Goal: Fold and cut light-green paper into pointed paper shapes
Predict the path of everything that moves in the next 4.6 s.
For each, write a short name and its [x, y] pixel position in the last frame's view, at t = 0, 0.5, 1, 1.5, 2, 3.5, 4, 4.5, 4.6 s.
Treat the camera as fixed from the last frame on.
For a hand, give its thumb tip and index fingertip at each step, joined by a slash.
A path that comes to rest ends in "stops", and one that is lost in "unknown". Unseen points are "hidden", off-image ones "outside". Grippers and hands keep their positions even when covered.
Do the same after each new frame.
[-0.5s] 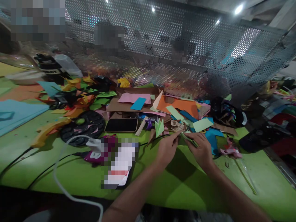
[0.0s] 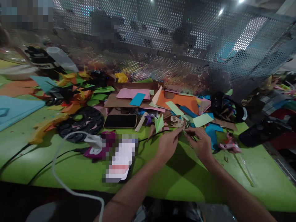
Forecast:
light-green origami paper: [183, 134] [182, 136] [182, 135] [180, 135] [183, 139] [185, 141] stops
left hand: [176, 136]/[184, 127] [178, 135]/[185, 129] [175, 127]/[176, 128] [174, 126]/[172, 126] [178, 129]/[178, 129] [179, 131]/[179, 135] stops
right hand: [186, 134]/[185, 132] [185, 134]/[184, 135] [191, 133]/[189, 132] [190, 132]/[190, 127] [194, 130]/[194, 128] [193, 130]/[193, 131] [194, 129]/[195, 134] [197, 126]/[196, 134] [199, 125]/[195, 132]

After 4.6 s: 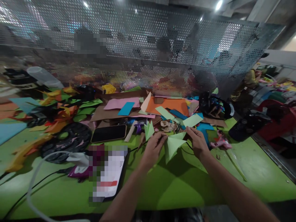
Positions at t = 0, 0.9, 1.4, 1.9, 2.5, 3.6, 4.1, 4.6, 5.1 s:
light-green origami paper: [174, 145] [174, 145] [171, 142] [170, 141] [171, 140] [175, 141] [176, 141] [169, 146] [169, 140]
left hand: [167, 136]/[167, 141] [167, 141]/[173, 134] [172, 141]/[170, 134] [173, 141]/[171, 141] [173, 144]/[173, 140] [170, 139]/[169, 143] [167, 137]/[167, 142] [168, 137]/[167, 140] [160, 134]/[162, 134]
right hand: [186, 127]/[184, 135] [179, 137]/[174, 134] [176, 139]/[177, 139] [176, 140]/[177, 139] [176, 139]/[178, 140] [178, 137]/[180, 137] [178, 136]/[180, 136] [173, 142]/[176, 142] [182, 132]/[180, 134]

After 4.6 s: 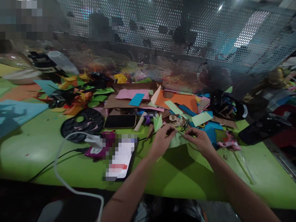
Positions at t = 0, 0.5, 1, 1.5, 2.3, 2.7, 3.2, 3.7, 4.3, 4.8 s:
light-green origami paper: [178, 139] [178, 134] [178, 136] [178, 137] [181, 135] [181, 137] [179, 133] [180, 138] [182, 140] [184, 142]
left hand: [177, 131]/[177, 133] [170, 127]/[171, 127] [175, 129]/[175, 130] [174, 129]/[176, 131] [177, 139]/[177, 141] [174, 127]/[171, 126] [178, 132]/[180, 134] [182, 136]/[184, 136] [182, 142]/[184, 139] [183, 144]/[184, 143]
right hand: [183, 136]/[185, 137] [192, 127]/[190, 130] [187, 133]/[189, 133] [187, 133]/[188, 134] [185, 135]/[185, 131] [187, 133]/[189, 132] [184, 135]/[185, 134] [184, 135]/[185, 136] [185, 134]/[187, 133] [186, 133]/[187, 135]

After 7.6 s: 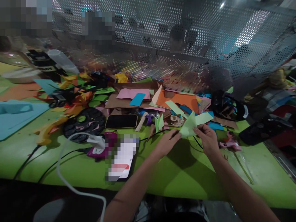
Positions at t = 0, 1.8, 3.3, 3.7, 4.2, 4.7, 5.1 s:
light-green origami paper: [189, 126] [178, 131] [182, 135] [183, 135] [180, 132] [181, 132] [184, 131]
right hand: [193, 129]/[196, 133] [185, 135]/[187, 137] [186, 134]/[189, 135] [186, 135]/[187, 134] [186, 134]/[186, 133] [185, 134]/[187, 135] [188, 132]/[190, 134]

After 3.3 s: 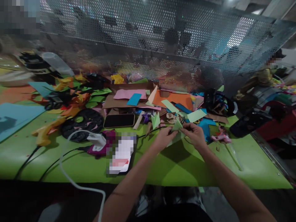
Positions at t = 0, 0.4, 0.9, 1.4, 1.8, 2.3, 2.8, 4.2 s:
left hand: [178, 131]/[179, 130] [179, 134]/[179, 138] [178, 131]/[178, 134] [178, 134]/[178, 134] [181, 135]/[177, 136] [178, 131]/[173, 135] [170, 121]/[172, 129] [175, 130]/[178, 127]
right hand: [180, 129]/[183, 130] [180, 130]/[181, 129] [180, 129]/[181, 129] [179, 129]/[181, 130] [182, 127]/[184, 129] [180, 129]/[183, 130] [189, 126]/[187, 126] [180, 129]/[182, 130]

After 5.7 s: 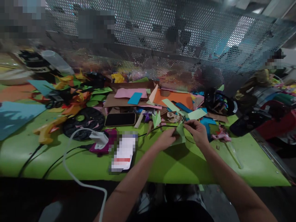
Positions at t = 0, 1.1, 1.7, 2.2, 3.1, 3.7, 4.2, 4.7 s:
light-green origami paper: [180, 134] [181, 134] [182, 135] [175, 126] [176, 128] [174, 131] [176, 131] [176, 128]
left hand: [177, 137]/[179, 136] [179, 138]/[179, 137] [179, 137]/[179, 138] [176, 128]/[177, 127] [176, 127]/[177, 127] [173, 123]/[179, 129] [180, 129]/[178, 130] [179, 128]/[176, 129]
right hand: [184, 125]/[186, 125] [184, 126]/[184, 127] [184, 126]/[184, 126] [180, 129]/[182, 130] [182, 129]/[182, 124] [184, 130]/[182, 129] [183, 128]/[183, 126] [184, 126]/[183, 124]

